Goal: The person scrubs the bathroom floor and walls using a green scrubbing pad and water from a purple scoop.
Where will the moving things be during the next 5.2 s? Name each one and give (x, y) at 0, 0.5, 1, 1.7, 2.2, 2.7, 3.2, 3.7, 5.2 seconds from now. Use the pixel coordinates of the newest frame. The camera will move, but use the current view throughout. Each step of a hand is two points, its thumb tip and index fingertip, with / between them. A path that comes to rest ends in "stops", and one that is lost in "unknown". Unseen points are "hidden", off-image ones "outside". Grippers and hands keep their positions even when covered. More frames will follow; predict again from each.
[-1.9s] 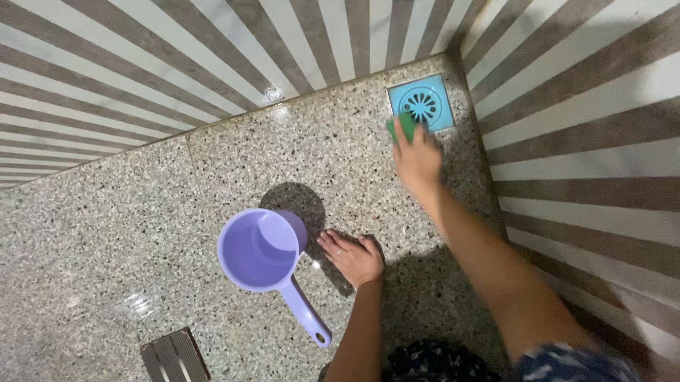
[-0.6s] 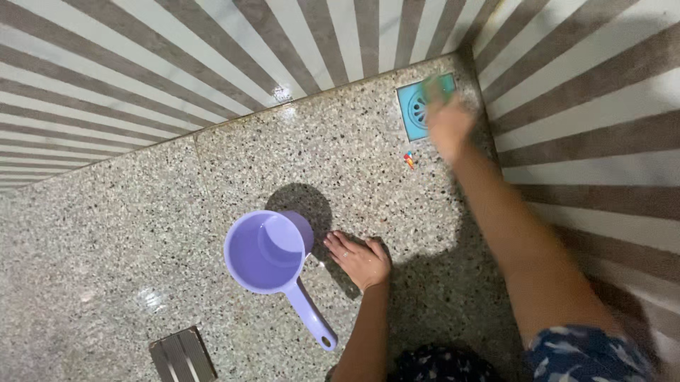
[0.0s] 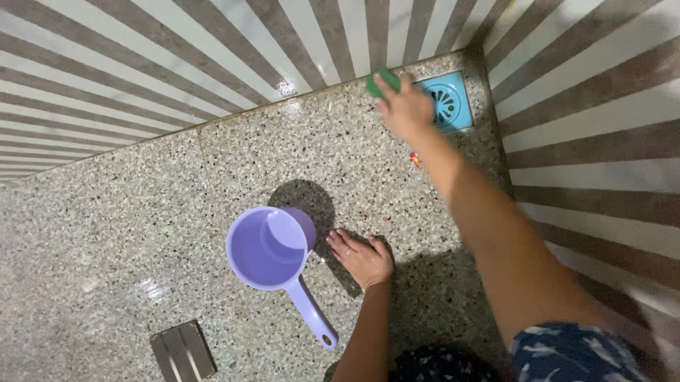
green scrubbing pad: (384, 84) (383, 83) (473, 131) (470, 81) (493, 164) (506, 236) (510, 274) (507, 257) (463, 124)
left hand: (370, 239)/(337, 231) (371, 239)/(337, 231) (370, 236)/(336, 228) (366, 236)/(333, 228) (407, 256)/(370, 235) (434, 277)/(391, 249) (431, 276)/(391, 248) (431, 276)/(390, 249) (430, 241)/(398, 217)
right hand: (378, 97)/(391, 85) (381, 98)/(395, 71) (451, 149)/(478, 121) (429, 115)/(475, 76) (451, 203)/(499, 163) (460, 271)/(509, 229) (466, 304)/(516, 266) (466, 285)/(504, 250) (439, 146)/(458, 123)

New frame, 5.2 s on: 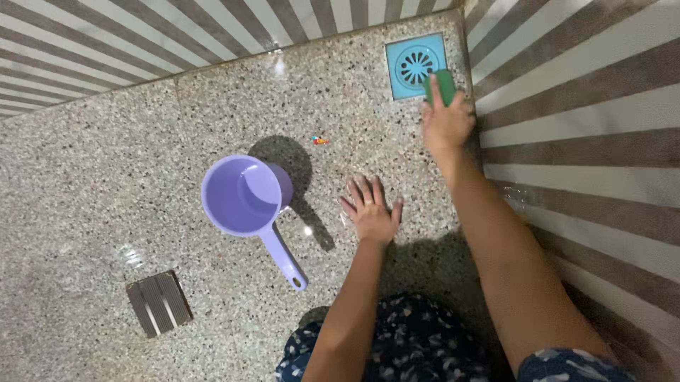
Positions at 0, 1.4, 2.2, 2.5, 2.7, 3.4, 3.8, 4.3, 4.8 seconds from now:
green scrubbing pad: (440, 87) (415, 57) (394, 28) (450, 18) (349, 44) (406, 76) (454, 72) (457, 15) (415, 34)
right hand: (416, 108)/(435, 86) (398, 83)/(402, 50) (379, 56)/(387, 25) (419, 43)/(426, 9) (350, 74)/(341, 39) (402, 97)/(409, 60) (433, 91)/(454, 54) (431, 44)/(454, 6) (381, 59)/(392, 22)

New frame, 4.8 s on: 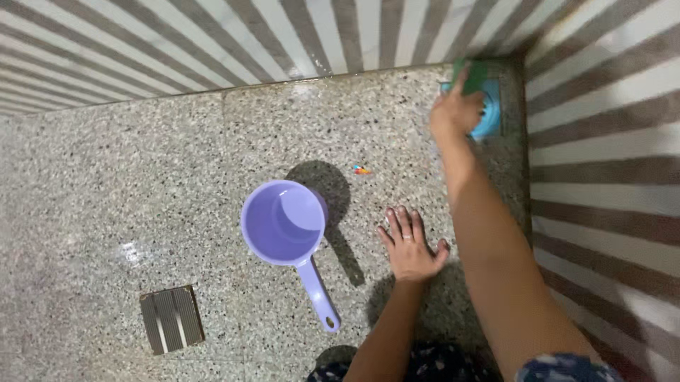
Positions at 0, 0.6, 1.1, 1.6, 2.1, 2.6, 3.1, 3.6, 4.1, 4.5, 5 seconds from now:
green scrubbing pad: (469, 76) (395, 68) (373, 76) (398, 69) (486, 55) outside hidden hidden hidden outside (388, 76)
left hand: (443, 242)/(412, 212) (376, 224)/(349, 204) (374, 223)/(347, 205) (378, 224)/(351, 206) (377, 224)/(350, 207) (376, 223)/(348, 204) (377, 224)/(348, 205) (375, 223)/(347, 205) (376, 225)/(348, 206) stops
right hand: (430, 97)/(445, 63) (408, 81)/(377, 73) (380, 85)/(382, 79) (408, 77)/(389, 73) (460, 82)/(441, 66) outside outside outside outside outside (402, 89)/(379, 74)

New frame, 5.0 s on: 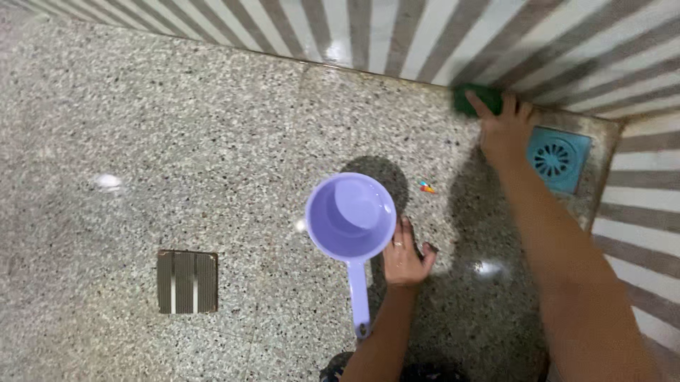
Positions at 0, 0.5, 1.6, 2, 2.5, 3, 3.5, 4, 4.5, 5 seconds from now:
green scrubbing pad: (478, 101) (458, 104) (417, 218) (375, 220) (327, 223) (420, 133) (443, 93) (460, 96) (451, 95) (411, 96)
purple plastic scoop: (351, 219) (351, 219) (348, 240) (351, 257) (272, 200) (250, 213) stops
left hand: (424, 245)/(403, 219) (423, 246)/(403, 220) (371, 285)/(367, 281) (364, 308)/(348, 297) (314, 243)/(309, 238) (339, 234)/(306, 225) (337, 227)/(303, 221) (338, 229)/(305, 221) (337, 226)/(302, 219) (343, 226)/(303, 219)
right hand: (487, 118)/(470, 95) (439, 120)/(441, 95) (420, 215)/(421, 198) (371, 206)/(360, 206) (345, 250)/(341, 228) (408, 135)/(427, 130) (439, 108)/(433, 84) (445, 91)/(473, 103) (441, 99)/(480, 99) (409, 113)/(412, 87)

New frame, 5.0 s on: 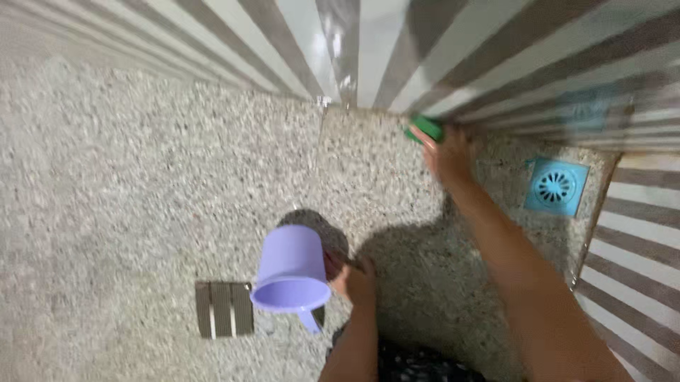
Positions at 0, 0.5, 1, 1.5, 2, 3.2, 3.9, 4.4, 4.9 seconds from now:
green scrubbing pad: (425, 129) (441, 127) (510, 127) (449, 125) (472, 128) (464, 124) (493, 126) (447, 118) (342, 105)
right hand: (423, 146)/(426, 121) (405, 135)/(444, 115) (481, 120)/(556, 127) (425, 125)/(491, 127) (441, 124)/(520, 129) (443, 120)/(519, 127) (465, 124)/(537, 126) (426, 118)/(503, 124) (322, 104)/(394, 106)

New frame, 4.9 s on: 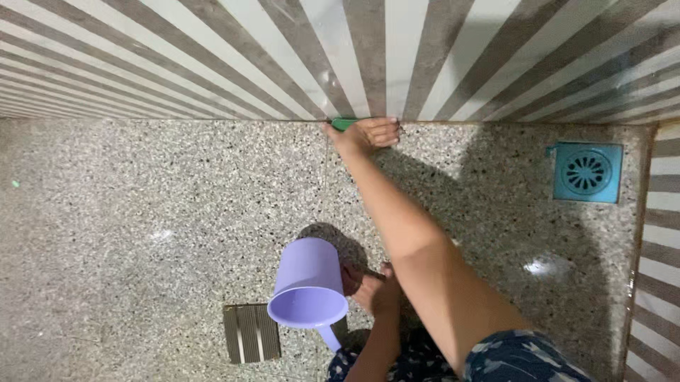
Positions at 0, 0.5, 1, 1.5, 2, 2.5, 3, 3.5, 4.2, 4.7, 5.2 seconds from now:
green scrubbing pad: (344, 124) (336, 121) (332, 127) (335, 153) (319, 186) (326, 130) (330, 200) (332, 142) (335, 155) (343, 185) (361, 219)
left hand: (383, 264)/(345, 264) (390, 261)/(348, 264) (392, 262)/(351, 262) (386, 261)/(347, 261) (389, 255)/(368, 262) (387, 260)/(358, 260) (390, 257)/(377, 269) (389, 259)/(372, 269) (393, 260)/(382, 273) (391, 272)/(374, 268) (338, 306)/(311, 310)
right hand: (325, 125)/(394, 118) (321, 124)/(383, 115) (343, 147)/(330, 121) (350, 183)/(344, 173) (320, 196)/(308, 184) (333, 172)/(326, 154) (340, 200)/(344, 180) (338, 168)/(338, 151) (342, 178)/(338, 165) (347, 196)/(354, 180) (369, 237)/(355, 215)

